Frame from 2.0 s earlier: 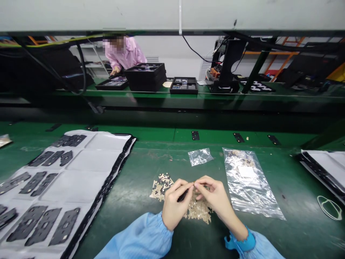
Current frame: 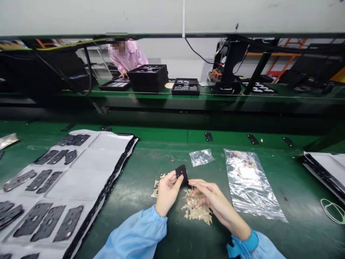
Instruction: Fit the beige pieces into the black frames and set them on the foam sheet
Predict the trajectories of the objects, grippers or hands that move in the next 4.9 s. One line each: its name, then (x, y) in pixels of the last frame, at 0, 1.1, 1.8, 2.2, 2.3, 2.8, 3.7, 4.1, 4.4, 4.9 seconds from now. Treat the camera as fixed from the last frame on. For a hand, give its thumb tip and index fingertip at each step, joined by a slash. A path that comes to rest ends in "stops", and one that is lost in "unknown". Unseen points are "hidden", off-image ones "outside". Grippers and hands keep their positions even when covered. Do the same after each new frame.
black plastic frame: (182, 176) (186, 181) (186, 181) (187, 183) (187, 182) (187, 182) (184, 190) (190, 189) (191, 187) (188, 188)
left hand: (185, 176)/(185, 169) (190, 181)/(190, 173) (189, 180)/(190, 174) (190, 182)/(192, 174) (190, 182)/(192, 174) (189, 183)/(189, 177) (191, 188)/(196, 187) (192, 192)/(198, 183) (191, 185)/(193, 187) (192, 185)/(190, 190)
right hand: (197, 183)/(190, 188) (193, 187)/(193, 188) (192, 190)/(194, 189) (195, 190)/(194, 191) (195, 190)/(192, 189) (196, 185)/(195, 184) (203, 191)/(193, 187) (202, 189)/(193, 188) (202, 188)/(193, 188) (201, 191)/(192, 190)

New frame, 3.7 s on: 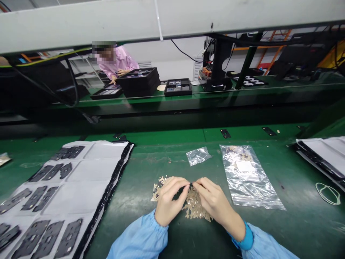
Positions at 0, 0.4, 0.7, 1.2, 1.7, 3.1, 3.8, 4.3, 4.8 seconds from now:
black plastic frame: (182, 190) (188, 189) (188, 187) (183, 189) (186, 179) (156, 146) (155, 144) (158, 137) (158, 137)
black plastic frame: (117, 136) (117, 136) (117, 136) (117, 136) (117, 136) (117, 136) (117, 136) (136, 130) (146, 137)
left hand: (188, 188)/(193, 186) (189, 191)/(194, 182) (187, 184)/(189, 186) (188, 184)/(187, 189) (180, 173)/(183, 179) (161, 146)/(163, 143) (159, 137)/(161, 138) (141, 125)/(140, 125) (171, 158)/(172, 152)

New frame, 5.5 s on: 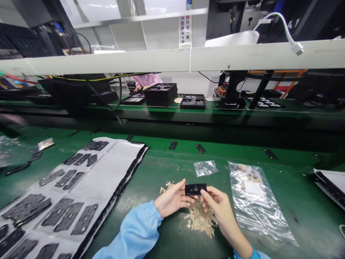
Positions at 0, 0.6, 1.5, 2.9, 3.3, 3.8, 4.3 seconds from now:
black plastic frame: (195, 189) (181, 184) (170, 196) (170, 183) (192, 182) (184, 185) (183, 188)
small beige-backed piece: hidden hidden hidden (178, 194) (200, 193) (197, 196) (195, 197)
left hand: (186, 180)/(195, 190) (190, 192)/(195, 184) (177, 200)/(179, 200) (181, 190)/(177, 190) (202, 195)/(199, 195) (198, 197)/(196, 201) (193, 199)/(193, 203)
right hand: (201, 192)/(199, 194) (198, 202)/(189, 194) (198, 193)/(196, 194) (197, 195)/(194, 196) (202, 193)/(201, 192) (198, 195)/(199, 196) (198, 200)/(194, 201)

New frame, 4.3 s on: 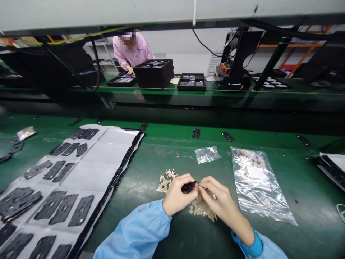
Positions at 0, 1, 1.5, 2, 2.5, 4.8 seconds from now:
black plastic frame: (189, 187) (183, 178) (186, 181) (189, 186) (187, 184) hidden
small beige-backed piece: (198, 186) (194, 179) (199, 184) (199, 184) (196, 185) hidden
left hand: (196, 187)/(196, 191) (194, 182)/(194, 183) (198, 185)/(198, 188) (197, 184)/(200, 185) (194, 184)/(196, 188) unknown
right hand: (202, 189)/(197, 191) (209, 185)/(205, 185) (202, 184)/(200, 184) (200, 186)/(200, 188) (198, 187)/(198, 189) unknown

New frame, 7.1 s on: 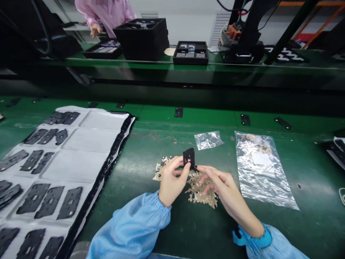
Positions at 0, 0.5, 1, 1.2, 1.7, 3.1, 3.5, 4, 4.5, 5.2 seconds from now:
black plastic frame: (189, 159) (190, 159) (194, 162) (196, 163) (198, 163) (202, 168) (207, 176) (205, 179) (214, 180) (199, 118)
left hand: (190, 164)/(192, 159) (191, 165)/(192, 159) (194, 167)/(193, 161) (195, 168)/(194, 162) (196, 169)/(195, 162) (195, 170)/(193, 167) (196, 173)/(199, 169) (198, 179)/(203, 180) (200, 182)/(211, 177) (190, 118)/(185, 111)
right hand: (206, 169)/(197, 169) (206, 169)/(197, 169) (207, 169)/(201, 170) (204, 173)/(202, 174) (204, 171)/(203, 175) (206, 173)/(200, 171) (206, 175)/(202, 176) (212, 181)/(201, 179) (209, 177)/(201, 180) (216, 176)/(209, 165)

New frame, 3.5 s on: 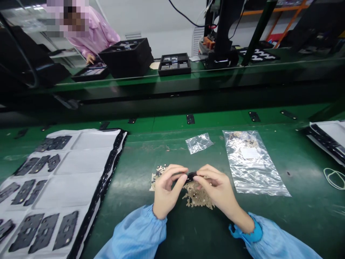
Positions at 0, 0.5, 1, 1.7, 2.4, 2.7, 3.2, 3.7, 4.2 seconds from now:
black plastic frame: (186, 176) (188, 180) (194, 180) (179, 125) (186, 119) stops
black plastic frame: (133, 120) (133, 120) (133, 120) (133, 120) (139, 120) (160, 115) (196, 209) (122, 188) (133, 183)
left hand: (186, 177)/(189, 172) (190, 182)/(194, 182) (192, 185)/(201, 178) (178, 124)/(173, 119) (147, 116)/(144, 115) (162, 123)/(163, 122) (179, 169)/(184, 152) (147, 172)/(148, 173) (151, 175)/(152, 176)
right hand: (195, 177)/(192, 178) (203, 182)/(192, 182) (199, 179)/(193, 182) (207, 177)/(197, 167) (205, 175)/(195, 169) (206, 172)/(198, 166) (198, 180)/(193, 175) (194, 178)/(191, 179) (193, 178)/(191, 180)

